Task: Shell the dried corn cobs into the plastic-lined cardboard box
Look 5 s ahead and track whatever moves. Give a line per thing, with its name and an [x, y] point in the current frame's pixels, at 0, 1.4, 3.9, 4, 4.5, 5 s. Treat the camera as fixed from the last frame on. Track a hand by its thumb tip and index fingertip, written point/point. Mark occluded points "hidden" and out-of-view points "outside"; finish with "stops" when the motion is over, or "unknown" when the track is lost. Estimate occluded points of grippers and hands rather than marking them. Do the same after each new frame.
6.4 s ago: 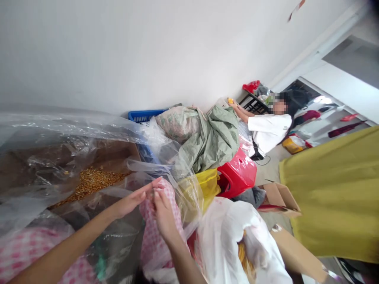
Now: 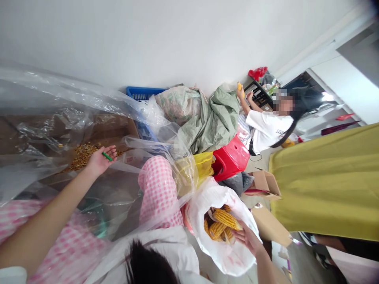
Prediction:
yellow dried corn cob: hidden hidden [155, 153] [128, 139] [105, 143] [107, 144]
small green-handled screwdriver: [107, 156] [107, 156] [101, 152] [93, 152] [70, 136] [58, 135]
left hand: [105, 149]/[113, 147] [106, 150]/[113, 147] [103, 138]/[110, 140] [98, 136]/[105, 139] [84, 128]/[92, 134] [74, 126]/[77, 137]

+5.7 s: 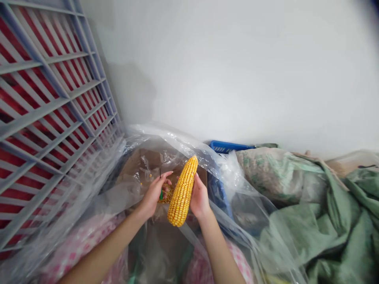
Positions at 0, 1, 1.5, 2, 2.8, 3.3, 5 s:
yellow dried corn cob: [182, 192] [190, 190] [192, 186] [178, 207] [187, 200] [187, 192] [182, 194]
small green-handled screwdriver: [161, 192] hidden hidden hidden [162, 171] [153, 171] hidden
left hand: [168, 175]/[172, 172] [163, 189]/[166, 190] [160, 178]/[164, 183] [154, 161]/[162, 170] [163, 174]/[170, 171] [151, 177]/[156, 170] [152, 166]/[156, 170]
right hand: [196, 171]/[185, 174] [193, 181]/[194, 178] [205, 181]/[199, 176] [182, 214]/[175, 203] [191, 219]/[177, 207] [187, 209]/[185, 191] [181, 209]/[181, 185]

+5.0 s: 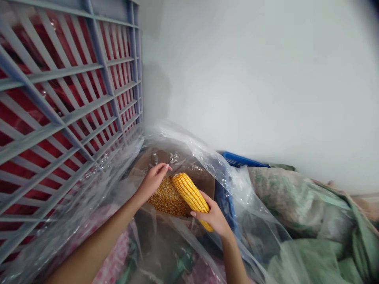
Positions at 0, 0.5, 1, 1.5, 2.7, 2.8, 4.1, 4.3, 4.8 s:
yellow dried corn cob: [193, 200] [197, 204] [193, 208] [193, 209] [194, 210] [194, 210] [191, 207] stops
small green-handled screwdriver: hidden [176, 180] [171, 178] [172, 176] [170, 178] [171, 178] [177, 169] stops
left hand: [170, 167]/[172, 171] [181, 183]/[186, 179] [179, 180]/[179, 184] [179, 177]/[178, 185] [178, 178]/[176, 187] [177, 177]/[177, 185] [178, 169]/[174, 181] stops
right hand: [191, 215]/[192, 191] [201, 222]/[192, 203] [197, 225]/[188, 206] [197, 221]/[188, 209] [200, 218]/[186, 212] [200, 218]/[186, 213] [196, 206]/[183, 218] [195, 205]/[181, 216] [194, 204]/[181, 216]

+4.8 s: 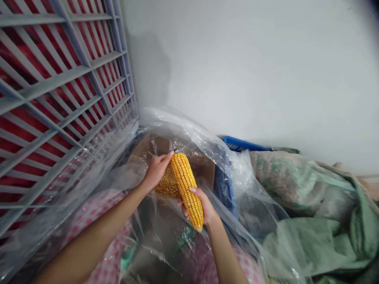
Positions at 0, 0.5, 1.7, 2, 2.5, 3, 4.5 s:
yellow dried corn cob: [187, 190] [183, 191] [185, 178] [187, 182] [188, 184] [182, 188] [182, 185]
small green-handled screwdriver: [173, 153] [170, 151] [179, 176] [182, 182] [184, 185] [216, 178] [218, 187]
left hand: [174, 153]/[168, 166] [172, 151]/[172, 162] [183, 164]/[186, 169] [188, 170]/[194, 170] [188, 169]/[198, 172] [192, 178]/[181, 158] [197, 185]/[192, 168]
right hand: [191, 188]/[178, 199] [185, 194]/[179, 194] [197, 176]/[195, 171] [186, 181]/[184, 178] [187, 181]/[187, 182] [211, 175]/[208, 174] [211, 181]/[204, 183]

